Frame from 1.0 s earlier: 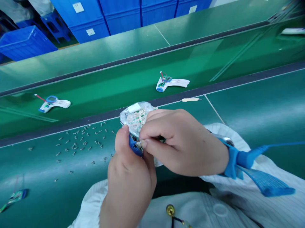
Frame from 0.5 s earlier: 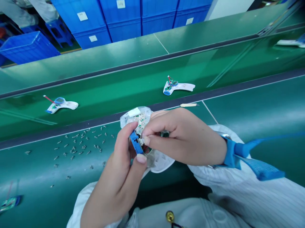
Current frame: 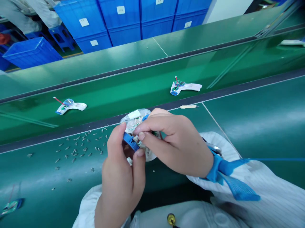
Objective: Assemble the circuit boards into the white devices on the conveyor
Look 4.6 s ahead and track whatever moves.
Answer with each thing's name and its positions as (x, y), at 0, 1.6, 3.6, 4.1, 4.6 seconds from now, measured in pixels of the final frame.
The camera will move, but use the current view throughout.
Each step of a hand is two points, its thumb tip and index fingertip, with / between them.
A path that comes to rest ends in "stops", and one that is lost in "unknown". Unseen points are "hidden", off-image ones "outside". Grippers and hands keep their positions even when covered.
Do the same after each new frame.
white device shell with wired circuit board: (140, 146) (134, 161) hidden (163, 154) (161, 147)
white device shell with wired circuit board: (184, 87) (184, 87) (191, 130) (187, 137) (187, 137)
left hand: (139, 149)/(126, 121) (139, 159)/(119, 139) unknown
right hand: (141, 131)/(138, 142) (141, 151)/(136, 168) (202, 131)/(200, 121) (169, 162)/(171, 157) (182, 153)/(187, 163)

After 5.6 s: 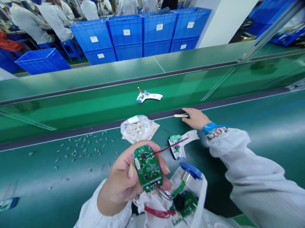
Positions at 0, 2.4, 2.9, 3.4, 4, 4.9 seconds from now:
white device shell with wired circuit board: (169, 190) hidden (159, 163) (154, 174) (149, 167) (164, 203)
white device shell with wired circuit board: (148, 96) (176, 88) (197, 101) (194, 100) (188, 105) (217, 121)
small knife with tape-wrapped handle: (181, 116) hidden (214, 105) (210, 106) (211, 117) hidden
right hand: (183, 117)/(181, 110) (180, 91)/(182, 90) (206, 97)/(191, 108) (191, 102)/(184, 105) (190, 109)/(194, 109) (184, 158)/(175, 182)

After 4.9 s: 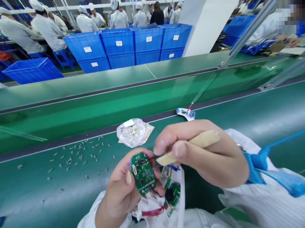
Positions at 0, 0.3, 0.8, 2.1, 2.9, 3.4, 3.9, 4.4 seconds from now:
white device shell with wired circuit board: (156, 189) (155, 189) (153, 188) hidden (146, 183) (147, 187) (147, 188) (142, 175)
small knife with tape-wrapped handle: (188, 148) (181, 158) (179, 159) (175, 155) (173, 158) (169, 155) (165, 152) (171, 154)
right hand: (166, 144)/(162, 165) (162, 168)/(171, 188) (162, 173)/(180, 181) (151, 164)/(165, 177) (153, 160)/(166, 175) unknown

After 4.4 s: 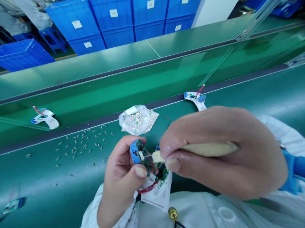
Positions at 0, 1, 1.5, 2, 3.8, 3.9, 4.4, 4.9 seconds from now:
white device shell with wired circuit board: (151, 171) (155, 196) (153, 195) (148, 178) (146, 173) (143, 167) (147, 184) (143, 172)
small knife with tape-wrapped handle: (193, 151) hidden hidden hidden hidden hidden (170, 140) hidden
left hand: (148, 163)/(145, 142) (127, 161)/(154, 153) (132, 168)/(147, 161) (132, 156)/(143, 140) (130, 143)/(142, 139) (129, 139)/(143, 137) (124, 150)/(149, 144) (131, 139)/(142, 139)

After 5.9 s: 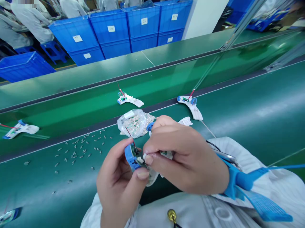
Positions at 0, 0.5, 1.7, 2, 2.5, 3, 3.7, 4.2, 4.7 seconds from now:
white device shell with wired circuit board: (143, 161) (144, 162) (133, 156) (131, 160) (132, 154) (130, 155) (170, 112) (222, 51) (222, 51)
white device shell with wired circuit board: (130, 99) (130, 99) (130, 99) (130, 99) (130, 99) (130, 99) (130, 99) (151, 94) (167, 90)
left hand: (144, 163)/(131, 141) (147, 165)/(135, 141) (142, 155)/(131, 141) (141, 157)/(129, 144) (140, 155)/(126, 141) (137, 157)/(127, 142) (151, 148)/(130, 131) unknown
right hand: (147, 150)/(153, 165) (151, 153)/(162, 169) (147, 153)/(154, 173) (148, 158)/(155, 176) (146, 148)/(150, 166) (144, 153)/(138, 165) (167, 100)/(163, 99) unknown

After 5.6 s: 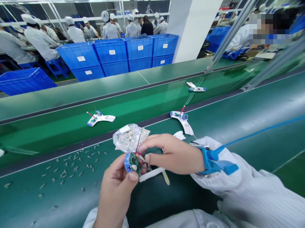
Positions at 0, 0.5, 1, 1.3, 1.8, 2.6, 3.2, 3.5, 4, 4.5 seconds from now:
white device shell with wired circuit board: (142, 167) (141, 168) (137, 170) (138, 170) (133, 170) (133, 162) (139, 180) (139, 183) (135, 181) (132, 173)
left hand: (136, 167)/(140, 156) (147, 175)/(139, 166) (145, 178)/(137, 163) (139, 175)/(135, 165) (129, 169)/(126, 159) (142, 161)/(134, 153) (135, 182)/(132, 152) (135, 187)/(131, 154) (146, 185)/(126, 151) (136, 170)/(117, 152)
right hand: (144, 156)/(138, 161) (137, 172)/(143, 179) (136, 159)/(133, 167) (135, 160)/(136, 169) (133, 162)/(136, 166) (141, 147)/(135, 154) (145, 167)/(155, 188) (144, 168)/(158, 189) (142, 174)/(167, 188) (138, 164)/(140, 181)

